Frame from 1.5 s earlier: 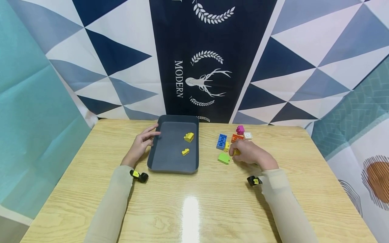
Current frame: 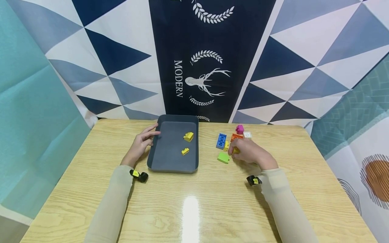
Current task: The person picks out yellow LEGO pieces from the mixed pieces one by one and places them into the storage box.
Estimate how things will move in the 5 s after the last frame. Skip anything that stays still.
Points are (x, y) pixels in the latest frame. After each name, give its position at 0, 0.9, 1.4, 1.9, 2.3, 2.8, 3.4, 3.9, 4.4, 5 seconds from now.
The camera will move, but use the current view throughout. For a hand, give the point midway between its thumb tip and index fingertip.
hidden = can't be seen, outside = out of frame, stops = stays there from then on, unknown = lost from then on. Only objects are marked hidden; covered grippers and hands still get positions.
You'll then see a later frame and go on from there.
yellow sloped LEGO brick: (236, 150) (239, 146) (240, 142) (241, 139) (240, 138) (239, 138) (237, 138) (236, 135) (237, 131) (236, 126)
right hand: (238, 157) (239, 152) (241, 145) (241, 142) (241, 140) (239, 141) (237, 140) (236, 138) (237, 135) (236, 130)

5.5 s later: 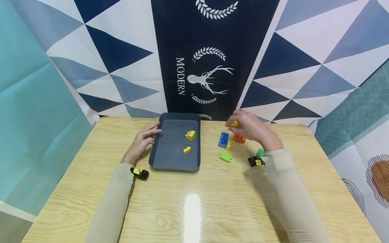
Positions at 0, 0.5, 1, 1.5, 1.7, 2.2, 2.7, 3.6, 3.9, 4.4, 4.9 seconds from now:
yellow sloped LEGO brick: (234, 124) (225, 124) (216, 125) (205, 126) (201, 127) (191, 129) (180, 131) (175, 135) (174, 139) (176, 143) (176, 146)
right hand: (235, 129) (226, 129) (216, 130) (205, 131) (202, 133) (192, 134) (180, 136) (176, 140) (177, 143) (177, 149) (177, 151)

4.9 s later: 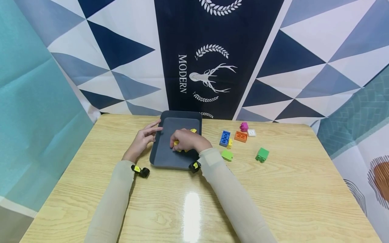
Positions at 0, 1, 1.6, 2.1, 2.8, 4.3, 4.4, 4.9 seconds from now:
right hand: (178, 149) (177, 149) (176, 147) (177, 144) (183, 139) (213, 136) (216, 136) (225, 137)

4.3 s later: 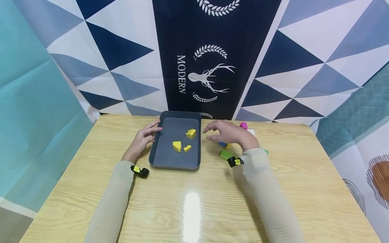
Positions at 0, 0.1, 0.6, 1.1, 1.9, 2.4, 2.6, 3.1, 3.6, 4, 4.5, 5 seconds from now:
right hand: (212, 136) (215, 136) (224, 137) (230, 137) (235, 138) (235, 139) (235, 141) (234, 143) (232, 147) (232, 149) stops

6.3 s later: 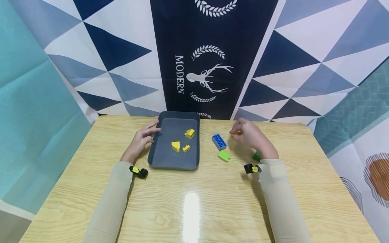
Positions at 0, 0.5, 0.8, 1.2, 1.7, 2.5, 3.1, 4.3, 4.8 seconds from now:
small flat yellow LEGO piece: (233, 142) (235, 133) (233, 134) (235, 131) (233, 126) (231, 127) (229, 122) (216, 122) (210, 122)
right hand: (238, 136) (238, 135) (237, 136) (238, 134) (239, 132) (235, 134) (235, 129) (221, 127) (215, 127)

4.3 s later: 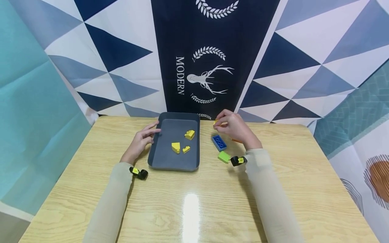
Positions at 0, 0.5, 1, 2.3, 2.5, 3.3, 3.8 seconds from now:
small flat yellow LEGO piece: (216, 123) (210, 123) (204, 124) (190, 124) (188, 125) (179, 126) hidden
right hand: (221, 128) (215, 128) (210, 129) (196, 129) (194, 130) (185, 131) (182, 135)

